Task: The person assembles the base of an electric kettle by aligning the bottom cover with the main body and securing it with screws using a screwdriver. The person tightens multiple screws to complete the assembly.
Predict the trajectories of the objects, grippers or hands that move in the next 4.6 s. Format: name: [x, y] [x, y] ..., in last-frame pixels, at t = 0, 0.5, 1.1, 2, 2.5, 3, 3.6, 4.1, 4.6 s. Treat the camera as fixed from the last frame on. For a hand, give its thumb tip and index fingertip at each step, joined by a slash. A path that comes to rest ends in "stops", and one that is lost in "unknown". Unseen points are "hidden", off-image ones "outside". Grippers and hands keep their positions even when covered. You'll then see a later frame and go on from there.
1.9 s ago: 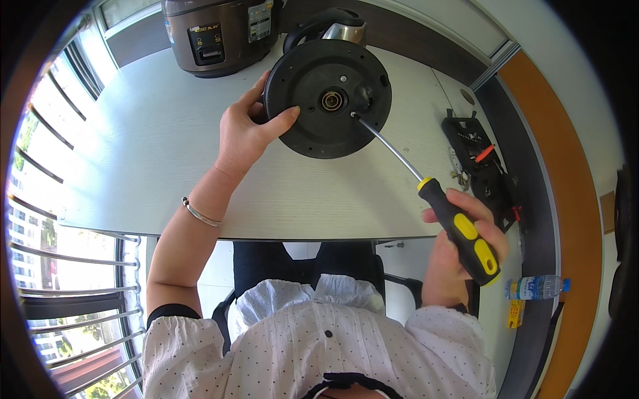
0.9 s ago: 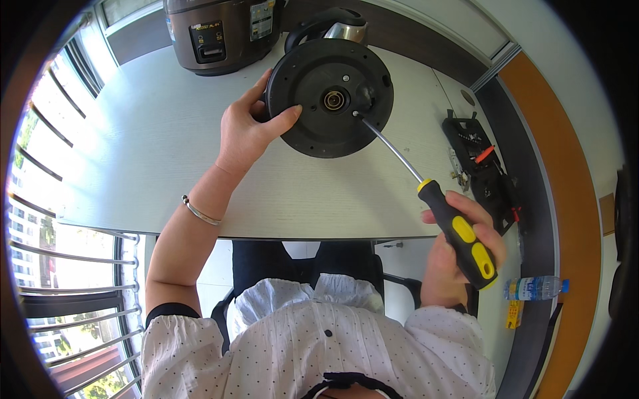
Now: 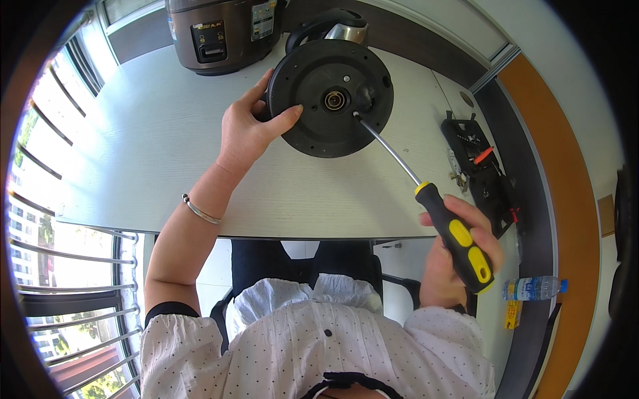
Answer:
black and yellow screwdriver: [431, 202] [431, 199] [428, 200] [425, 199] [424, 204] [423, 206] [419, 212] [415, 210] [413, 210]
right hand: [432, 263]/[472, 230] [431, 258]/[472, 226] [409, 238]/[470, 234] [413, 234]/[469, 227] [409, 239]/[458, 226] [411, 235]/[429, 216] [403, 226]/[423, 222] [400, 224]/[419, 220] [397, 224]/[418, 220]

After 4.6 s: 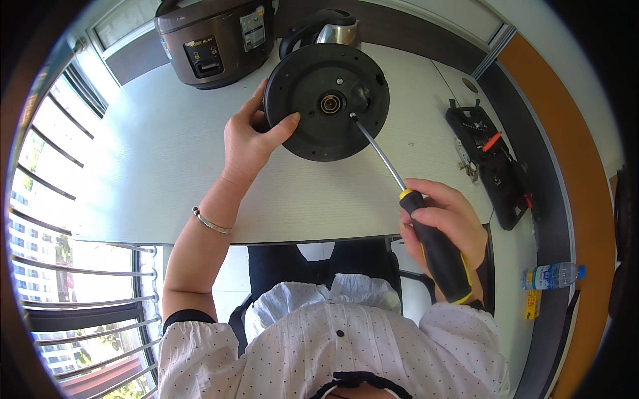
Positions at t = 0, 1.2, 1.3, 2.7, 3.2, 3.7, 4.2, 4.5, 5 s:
black and yellow screwdriver: [414, 205] [417, 206] [417, 206] [429, 189] [428, 188] [431, 188] [434, 183] [433, 182] [440, 180]
right hand: [401, 221]/[419, 215] [405, 221]/[424, 213] [404, 221]/[423, 213] [406, 215]/[427, 193] [417, 212]/[432, 190] [413, 206]/[430, 184] [406, 208]/[430, 179] [410, 204]/[427, 182] [415, 192]/[442, 172]

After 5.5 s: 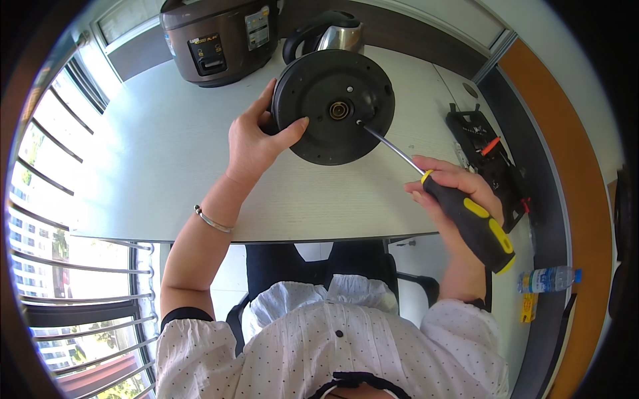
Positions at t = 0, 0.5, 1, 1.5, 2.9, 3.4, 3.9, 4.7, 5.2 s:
black and yellow screwdriver: [437, 187] [433, 187] [430, 187] [433, 187] [435, 188] [415, 201] [428, 192] [441, 200] [420, 198]
right hand: [411, 199]/[433, 179] [409, 195]/[429, 177] [399, 193]/[419, 171] [406, 194]/[428, 173] [413, 194]/[425, 169] [385, 192]/[403, 177] [398, 193]/[409, 171] [408, 198]/[422, 188] [387, 201]/[401, 193]

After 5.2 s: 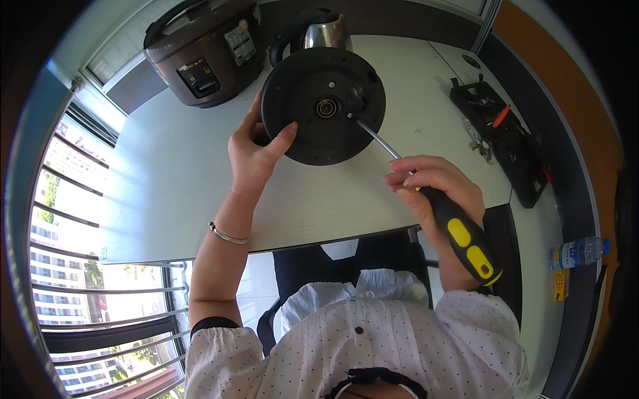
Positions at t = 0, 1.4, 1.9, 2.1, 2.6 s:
black and yellow screwdriver: [425, 187] [427, 178] [434, 178] [430, 174] [447, 150]
right hand: [391, 194]/[404, 183] [393, 197]/[407, 182] [402, 184]/[409, 165] [393, 181]/[404, 154] [410, 142]/[419, 126]

